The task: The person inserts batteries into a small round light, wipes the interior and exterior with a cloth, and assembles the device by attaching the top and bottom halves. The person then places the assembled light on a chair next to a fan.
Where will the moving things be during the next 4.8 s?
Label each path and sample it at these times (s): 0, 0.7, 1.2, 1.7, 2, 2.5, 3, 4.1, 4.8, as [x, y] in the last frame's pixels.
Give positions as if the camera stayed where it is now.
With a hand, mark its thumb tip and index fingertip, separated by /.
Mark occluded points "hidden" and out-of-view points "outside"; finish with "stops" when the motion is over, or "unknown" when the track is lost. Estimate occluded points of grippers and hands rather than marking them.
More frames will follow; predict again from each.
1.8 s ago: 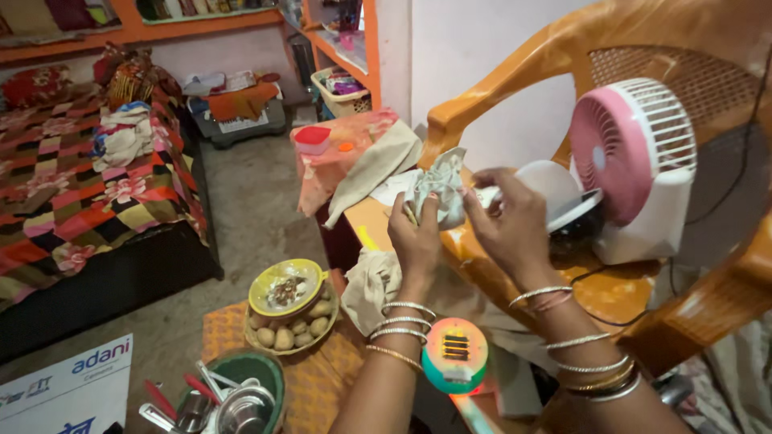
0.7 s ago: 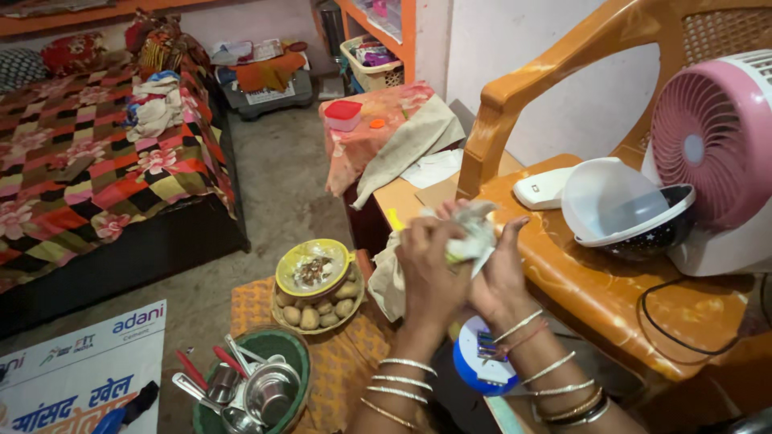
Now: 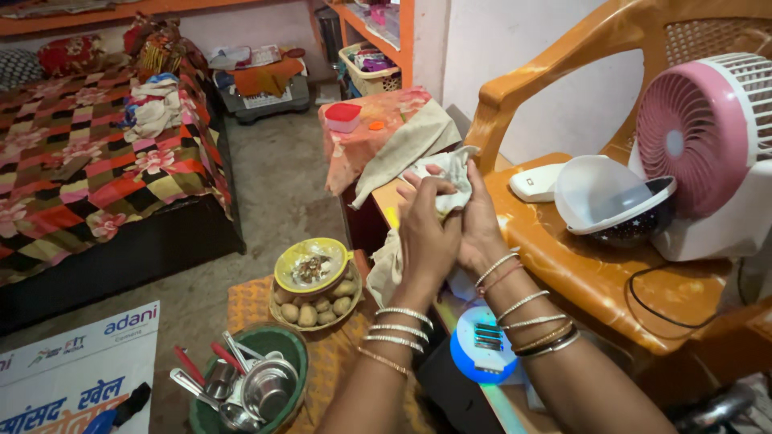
small pale wiping cloth: [449, 178] [443, 179] [437, 180] [417, 125] [456, 154] [468, 170] [467, 184] [432, 239] [452, 347]
white battery cover: hidden hidden hidden [490, 158] hidden hidden hidden [467, 257] [496, 327]
left hand: [457, 206]/[449, 187] [443, 194]/[431, 174] [421, 182]/[421, 164] [386, 136]/[387, 111] [435, 165]/[444, 144] [453, 162]/[461, 142] [452, 179]/[462, 169] [427, 238]/[426, 228] [456, 317]/[440, 320]
right hand: [474, 162]/[429, 168] [465, 164]/[431, 168] [450, 184]/[430, 177] [494, 151]/[488, 143] [449, 175]/[444, 173] [479, 151]/[468, 147] [496, 150]/[476, 141] [484, 251]/[470, 245] [507, 311]/[509, 315]

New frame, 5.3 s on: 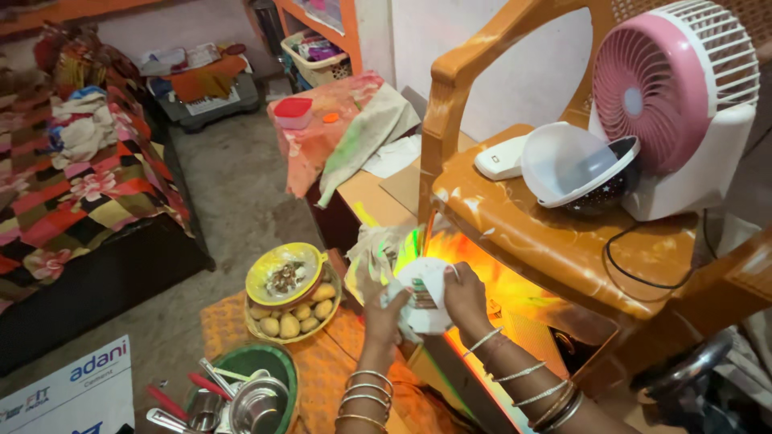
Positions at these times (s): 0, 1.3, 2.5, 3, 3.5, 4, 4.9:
small pale wiping cloth: [398, 307] [453, 195] [479, 181] [478, 179] [476, 178] [464, 174] [462, 151]
round blue and white light base: [426, 297] [505, 190] [508, 181] [507, 174] stops
left hand: [409, 289]/[409, 286] [461, 167]/[459, 172] [505, 187]/[503, 175] [481, 190]/[481, 188] [478, 184]/[483, 182] [458, 176]/[455, 168] [481, 148]/[474, 145]
right hand: [449, 270]/[448, 275] [570, 130]/[585, 102] [486, 230]/[549, 132] [478, 229]/[546, 129] [481, 227]/[547, 132] [480, 222]/[546, 130] [481, 219]/[545, 131]

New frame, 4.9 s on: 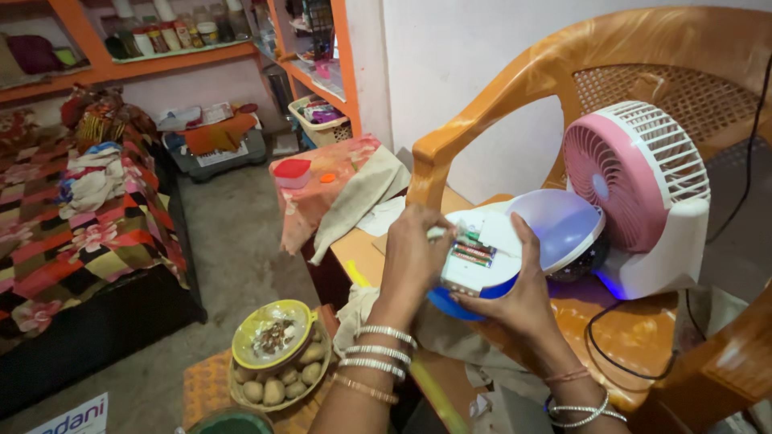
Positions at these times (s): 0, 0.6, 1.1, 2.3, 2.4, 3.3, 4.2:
small pale wiping cloth: [437, 234] [438, 223] [429, 230] [479, 225] [475, 208] [423, 258] [459, 250]
left hand: [455, 232]/[448, 228] [454, 225]/[444, 221] [484, 233]/[487, 232] [475, 229]/[478, 228] [458, 217]/[461, 211] [490, 272]/[498, 253] [496, 237]/[505, 214]

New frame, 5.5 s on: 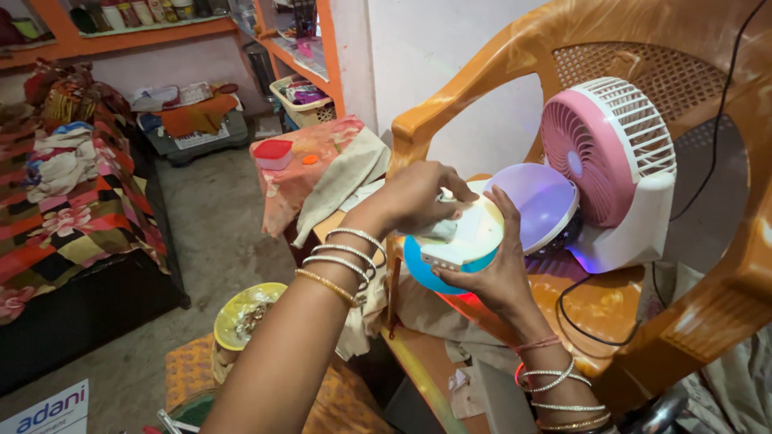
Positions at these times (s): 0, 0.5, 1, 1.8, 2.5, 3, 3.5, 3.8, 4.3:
small pale wiping cloth: [439, 225] [442, 242] [459, 204] [397, 220] [411, 197] [400, 190] [402, 197] [399, 199] [406, 205]
round blue and white light base: [455, 241] [458, 235] [465, 241] [467, 237] [451, 238] [460, 216] [458, 230] stops
left hand: [458, 214]/[466, 199] [449, 233]/[462, 219] [470, 192]/[453, 185] [453, 194]/[451, 191] [409, 189]/[398, 184] [403, 183]/[408, 182] [412, 185]/[413, 186] [410, 188]/[412, 191] [415, 196]/[417, 201]
right hand: [438, 276]/[498, 188] [440, 268]/[483, 196] [440, 267]/[481, 212] [438, 272]/[490, 196] [436, 274]/[483, 198] [482, 233]/[501, 196] [460, 247]/[487, 206] [466, 249]/[487, 204] [454, 243]/[498, 204]

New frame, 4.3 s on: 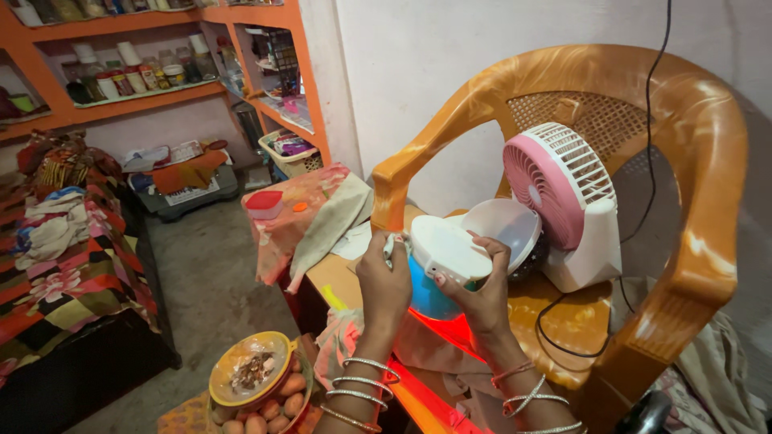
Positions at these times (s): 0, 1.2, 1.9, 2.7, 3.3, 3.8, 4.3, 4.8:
small pale wiping cloth: [390, 246] [381, 250] [387, 249] [383, 252] [379, 254] [380, 259] [379, 258] [383, 253]
round blue and white light base: [443, 265] [435, 268] [439, 268] [435, 270] [433, 271] [431, 273] stops
white battery cover: hidden [436, 251] [442, 251] [437, 254] [436, 255] [431, 260] [428, 261] [424, 262]
left hand: [397, 238]/[400, 241] [390, 242]/[392, 242] [395, 240]/[395, 245] [389, 243]/[392, 245] [388, 245]/[389, 250] [387, 250]/[390, 252] [383, 254]/[382, 252] [378, 238]/[384, 239]
right hand: [437, 278]/[474, 239] [436, 297]/[461, 233] [441, 292]/[461, 233] [443, 297]/[456, 237] [437, 295]/[453, 239] [432, 300]/[453, 241] [427, 307]/[453, 236] [418, 308]/[450, 255]

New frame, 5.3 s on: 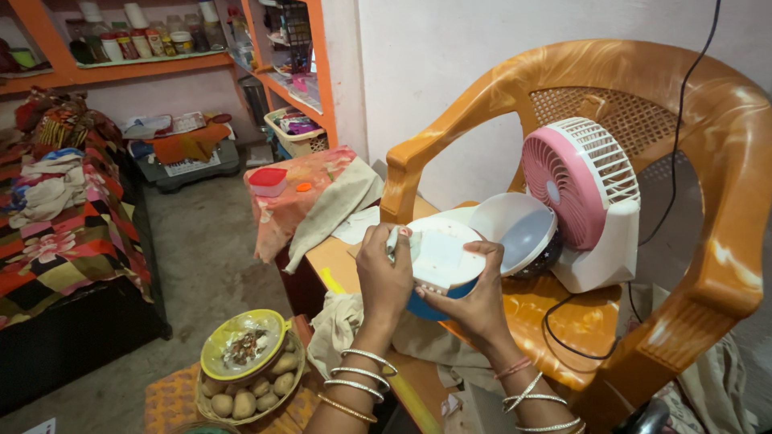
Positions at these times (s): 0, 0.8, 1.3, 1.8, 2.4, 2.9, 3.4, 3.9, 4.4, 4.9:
small pale wiping cloth: [396, 241] [396, 242] [397, 242] [413, 235] [395, 233] [391, 234] [396, 230] [392, 226] [406, 226] [421, 229]
white battery cover: [439, 253] [439, 254] [439, 255] [457, 249] [440, 251] [437, 251] hidden hidden hidden hidden
left hand: [403, 229]/[404, 232] [404, 232]/[401, 232] [403, 233]/[401, 234] [410, 220]/[409, 222] [403, 224]/[404, 224] [400, 225]/[401, 226] [391, 208]/[403, 210] [404, 213]/[397, 225] [416, 224]/[405, 219] [454, 253]/[458, 220]
right hand: [421, 292]/[470, 247] [424, 292]/[470, 246] [423, 294]/[467, 246] [442, 284]/[475, 241] [438, 297]/[464, 231] [435, 298]/[459, 235] [496, 247]/[476, 230] [478, 242]/[468, 239] [441, 329]/[467, 216] [438, 307]/[479, 225]

